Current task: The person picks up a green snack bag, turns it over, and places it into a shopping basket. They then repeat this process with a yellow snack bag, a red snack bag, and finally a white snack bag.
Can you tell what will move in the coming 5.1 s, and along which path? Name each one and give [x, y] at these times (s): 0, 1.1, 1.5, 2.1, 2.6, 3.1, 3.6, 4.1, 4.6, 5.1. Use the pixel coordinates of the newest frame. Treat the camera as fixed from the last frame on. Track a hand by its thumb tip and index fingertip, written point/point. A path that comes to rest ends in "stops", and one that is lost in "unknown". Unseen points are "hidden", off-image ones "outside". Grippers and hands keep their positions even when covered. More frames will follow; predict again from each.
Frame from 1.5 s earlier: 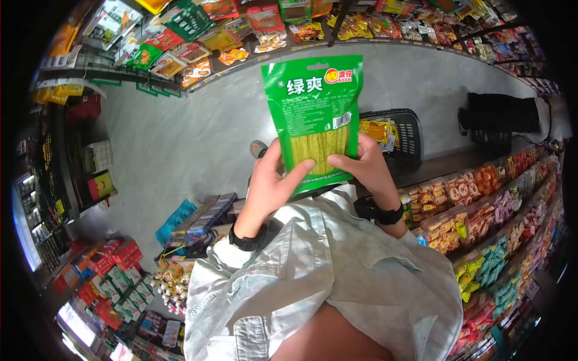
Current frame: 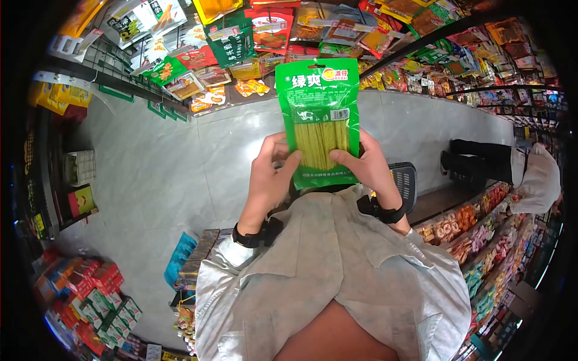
green snack bag: [320, 123] [425, 158] [430, 168] [416, 162] [379, 147] [270, 158] [213, 178] [169, 118] [161, 57] [149, 98]
left hand: [298, 155]/[292, 137] [415, 177]/[413, 164] [434, 187]/[427, 168] [410, 176]/[404, 171] [368, 157]/[365, 146] [255, 173]/[257, 161] [207, 192]/[210, 181] [157, 123]/[161, 119] [160, 72]/[158, 62] [147, 123]/[150, 111]
right hand: [333, 154]/[334, 131] [430, 179]/[426, 173] [425, 190]/[429, 184] [418, 193]/[416, 184] [385, 172]/[385, 169] [304, 181]/[300, 176] [257, 180]/[258, 175] [196, 120]/[186, 116] [183, 67]/[182, 63] [155, 105]/[156, 95]

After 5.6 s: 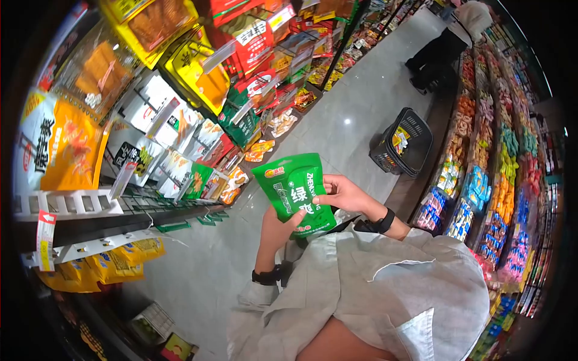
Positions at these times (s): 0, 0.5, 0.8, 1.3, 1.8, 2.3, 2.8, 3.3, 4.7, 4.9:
green snack bag: [295, 194] [366, 176] [398, 166] [431, 154] [441, 123] [413, 88] [419, 111] [428, 121] [407, 192] [412, 184]
left hand: [302, 212]/[295, 200] [369, 192]/[361, 180] [406, 180]/[400, 171] [436, 163]/[428, 153] [441, 125]/[433, 118] [412, 96]/[402, 88] [425, 123]/[418, 122] [433, 133]/[428, 132] [407, 205]/[399, 200] [413, 198]/[406, 192]
right hand: [315, 201]/[307, 189] [382, 183]/[375, 171] [407, 172]/[401, 165] [434, 163]/[430, 157] [443, 133]/[441, 128] [423, 97]/[421, 94] [425, 112]/[421, 109] [434, 120]/[430, 118] [420, 188]/[413, 188] [424, 185]/[416, 181]

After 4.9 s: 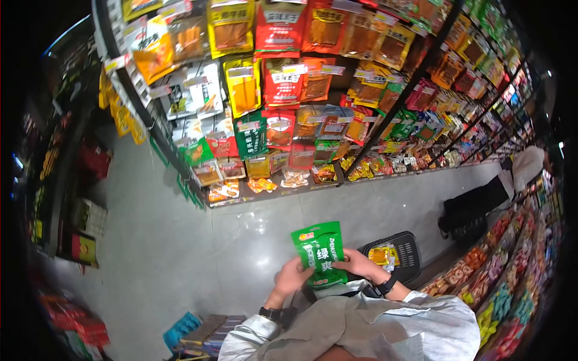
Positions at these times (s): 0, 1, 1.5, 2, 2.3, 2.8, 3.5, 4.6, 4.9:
green snack bag: [321, 255] [396, 236] [414, 228] [407, 188] [398, 176] [403, 166] [426, 153] [406, 136] [407, 136]
left hand: [312, 269]/[312, 260] [388, 249]/[385, 244] [407, 235]/[404, 235] [401, 193]/[398, 192] [390, 181]/[388, 181] [395, 169]/[394, 170] [420, 154]/[419, 155] [402, 138]/[402, 139] [404, 137]/[403, 138]
right hand: [332, 263]/[327, 256] [402, 247]/[396, 243] [416, 241]/[411, 236] [414, 201]/[409, 197] [404, 188]/[400, 186] [408, 175]/[404, 175] [436, 167]/[434, 166] [455, 157]/[453, 157] [455, 149]/[453, 149]

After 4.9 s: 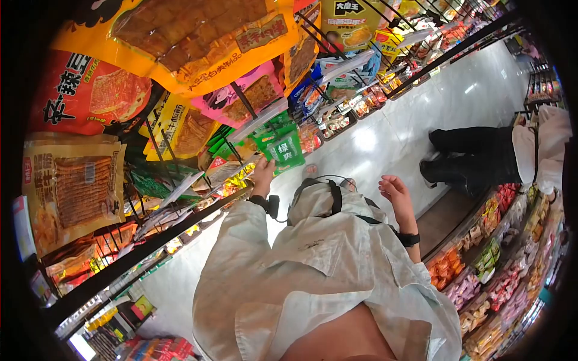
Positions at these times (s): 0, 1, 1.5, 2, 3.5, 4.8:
green snack bag: [282, 149] [273, 127] [273, 127] [273, 127] hidden hidden
left hand: [273, 160]/[274, 158] [272, 196]/[272, 195] [329, 281]/[331, 281] [282, 280]/[280, 281] [322, 279]/[321, 276] [308, 258]/[313, 253]
right hand: [386, 182]/[383, 178] [387, 173]/[383, 171] [378, 203]/[379, 202] [318, 217]/[320, 215] [260, 285]/[259, 279] [316, 292]/[307, 283]

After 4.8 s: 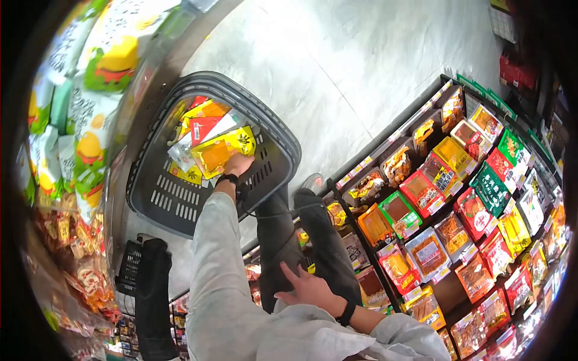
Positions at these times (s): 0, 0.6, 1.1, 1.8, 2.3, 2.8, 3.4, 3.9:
yellow snack bag: [222, 151] [246, 177] [347, 347] [507, 311] hidden hidden hidden hidden
left hand: [254, 155]/[246, 156] [250, 192]/[245, 190] outside/[353, 358] [504, 345]/[503, 343] unknown
right hand: [277, 295]/[284, 261] [297, 304]/[301, 271] [376, 318]/[372, 306] [427, 331]/[426, 315] [519, 309]/[549, 265] unknown

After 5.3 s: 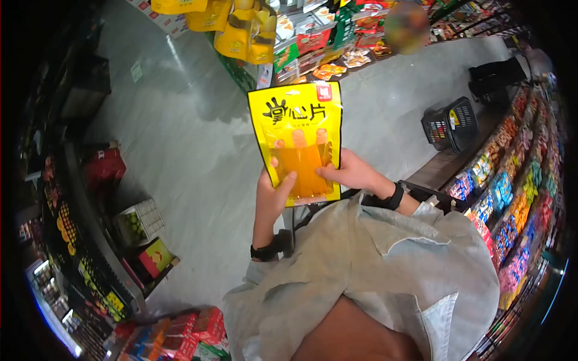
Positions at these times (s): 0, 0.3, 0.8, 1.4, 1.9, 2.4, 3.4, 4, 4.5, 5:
yellow snack bag: [300, 143] [341, 144] [423, 144] [462, 154] [478, 148] [491, 109] [486, 91] [477, 86] [444, 60] [415, 53]
left hand: [294, 175]/[284, 158] [332, 189]/[317, 153] [414, 176]/[409, 153] [461, 168]/[458, 159] [479, 153]/[477, 149] [486, 110]/[482, 104] [494, 108]/[487, 98] [483, 101]/[475, 90] [447, 78]/[431, 65] [424, 59]/[421, 55]
right hand: [319, 171]/[312, 160] [346, 178]/[342, 163] [426, 173]/[420, 161] [464, 169]/[456, 161] [475, 163]/[472, 157] [496, 122]/[495, 122] [493, 107]/[484, 93] [484, 99]/[477, 93] [456, 74]/[448, 67] [468, 73]/[456, 64]

